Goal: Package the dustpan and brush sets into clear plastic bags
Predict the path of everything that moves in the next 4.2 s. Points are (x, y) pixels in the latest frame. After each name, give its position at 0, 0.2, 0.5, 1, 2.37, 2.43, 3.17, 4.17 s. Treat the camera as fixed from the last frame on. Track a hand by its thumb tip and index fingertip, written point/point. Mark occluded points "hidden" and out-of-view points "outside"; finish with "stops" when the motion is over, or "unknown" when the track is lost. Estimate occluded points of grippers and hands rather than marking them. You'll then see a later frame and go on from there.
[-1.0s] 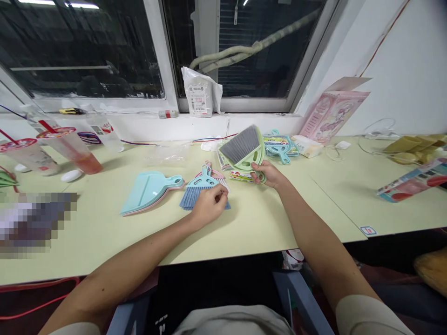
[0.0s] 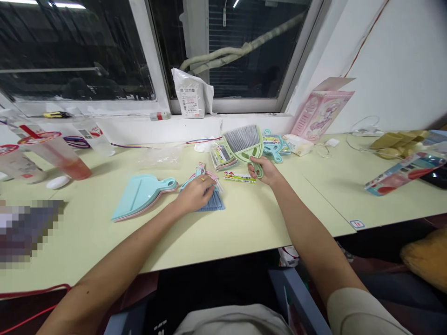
green dustpan and brush set: (246, 145) (237, 150) (237, 149) (239, 146) (244, 145) (246, 145) (217, 187) (218, 182)
yellow-green label card: hidden hidden hidden (236, 172) (227, 164) (219, 160) (209, 187) (214, 181)
left hand: (215, 185)/(218, 186) (230, 187)/(228, 185) (233, 174)/(229, 171) (223, 169)/(224, 166) (217, 159)/(218, 157) (212, 156)/(211, 154) (211, 175)/(212, 166) (160, 157)/(164, 155)
right hand: (248, 158)/(252, 162) (243, 162)/(246, 165) (240, 161)/(243, 164) (241, 159)/(244, 163) (244, 156)/(247, 160) (244, 156)/(247, 160) (228, 188)/(228, 191) (231, 183)/(232, 187)

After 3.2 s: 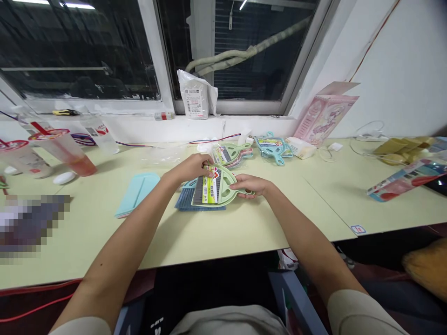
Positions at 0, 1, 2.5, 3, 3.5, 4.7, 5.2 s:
green dustpan and brush set: (218, 187) (219, 182) (234, 157) (223, 165) (221, 168) (203, 174) (202, 172)
yellow-green label card: (210, 187) (215, 181) (232, 153) (220, 161) (217, 164) (197, 172) (196, 170)
clear plastic bag: hidden (168, 155) (230, 199) (230, 199) (230, 199) (231, 201) (227, 198)
left hand: (213, 175)/(214, 167) (163, 156)/(167, 154) (192, 201)/(198, 206) unknown
right hand: (229, 189)/(229, 191) (232, 184)/(233, 188) (241, 165)/(244, 168) (232, 173)/(235, 176) (229, 175)/(232, 180) (234, 192)/(248, 193) (230, 186)/(238, 189)

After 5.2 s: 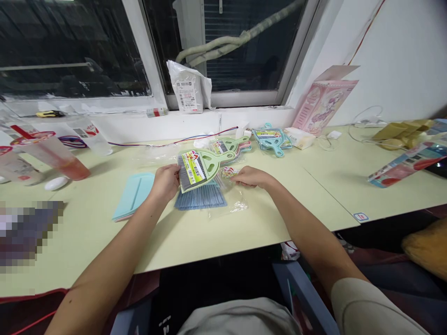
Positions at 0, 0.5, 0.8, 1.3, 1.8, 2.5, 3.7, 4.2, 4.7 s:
green dustpan and brush set: (200, 169) (199, 168) (198, 168) (199, 170) (194, 165) stops
yellow-green label card: (193, 167) (193, 166) (193, 166) (195, 168) (187, 165) stops
clear plastic bag: (228, 194) (223, 195) (222, 195) (218, 196) (234, 153) (236, 160) hidden (231, 162) (230, 160)
left hand: (183, 167)/(183, 165) (183, 167)/(182, 166) (182, 167)/(181, 166) (184, 168)/(184, 168) (176, 165)/(175, 166) (173, 163)/(173, 166) stops
right hand: (229, 181)/(238, 184) (225, 189)/(235, 187) (224, 188)/(238, 181) (221, 188)/(228, 185) (252, 149)/(252, 152) (250, 153)/(253, 153) unknown

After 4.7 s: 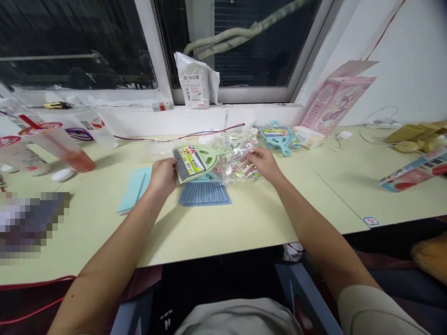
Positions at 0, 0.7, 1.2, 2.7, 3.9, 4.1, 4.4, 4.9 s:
green dustpan and brush set: (196, 162) (203, 165) (207, 167) (217, 170) stops
yellow-green label card: (191, 160) (197, 164) (202, 166) (212, 170) stops
clear plastic bag: (236, 157) (237, 169) (235, 170) (234, 171) (232, 169) (232, 169) (231, 170) (228, 172)
left hand: (180, 161)/(177, 159) (187, 163)/(184, 162) (191, 164)/(187, 164) (200, 167)/(200, 166) (205, 163)/(205, 167) (205, 164)/(206, 168) (206, 165)/(206, 171) (204, 164)/(200, 168)

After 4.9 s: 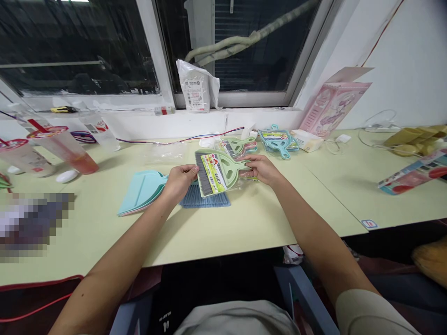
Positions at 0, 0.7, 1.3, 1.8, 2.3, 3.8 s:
green dustpan and brush set: (218, 172) (229, 184) (213, 184) (218, 184) (216, 182) (218, 179)
yellow-green label card: (214, 172) (223, 183) (204, 184) (211, 184) (209, 182) (211, 179)
clear plastic bag: (228, 174) (225, 186) (211, 186) (218, 185) (216, 184) (219, 182)
left hand: (204, 166)/(200, 170) (199, 173)/(202, 171) (195, 173)/(200, 169) (185, 167)/(183, 160) (195, 162)/(198, 156) (200, 175)/(204, 161)
right hand: (245, 166)/(240, 160) (259, 182)/(255, 177) (236, 180)/(234, 178) (239, 176)/(241, 174) (239, 175)/(241, 174) (241, 172)/(241, 171)

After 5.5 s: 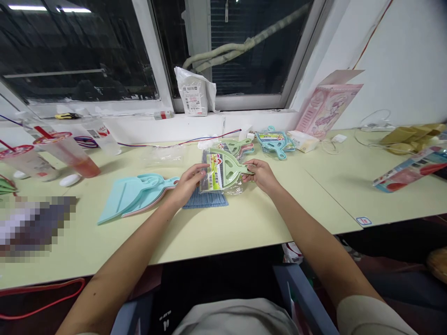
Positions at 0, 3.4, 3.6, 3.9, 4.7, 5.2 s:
green dustpan and brush set: (223, 172) hidden hidden (228, 147) stops
yellow-green label card: (216, 172) hidden hidden (223, 147) (227, 145) (226, 148)
clear plastic bag: (223, 174) hidden hidden (228, 147) stops
left hand: (206, 172)/(209, 166) (197, 176)/(203, 172) stops

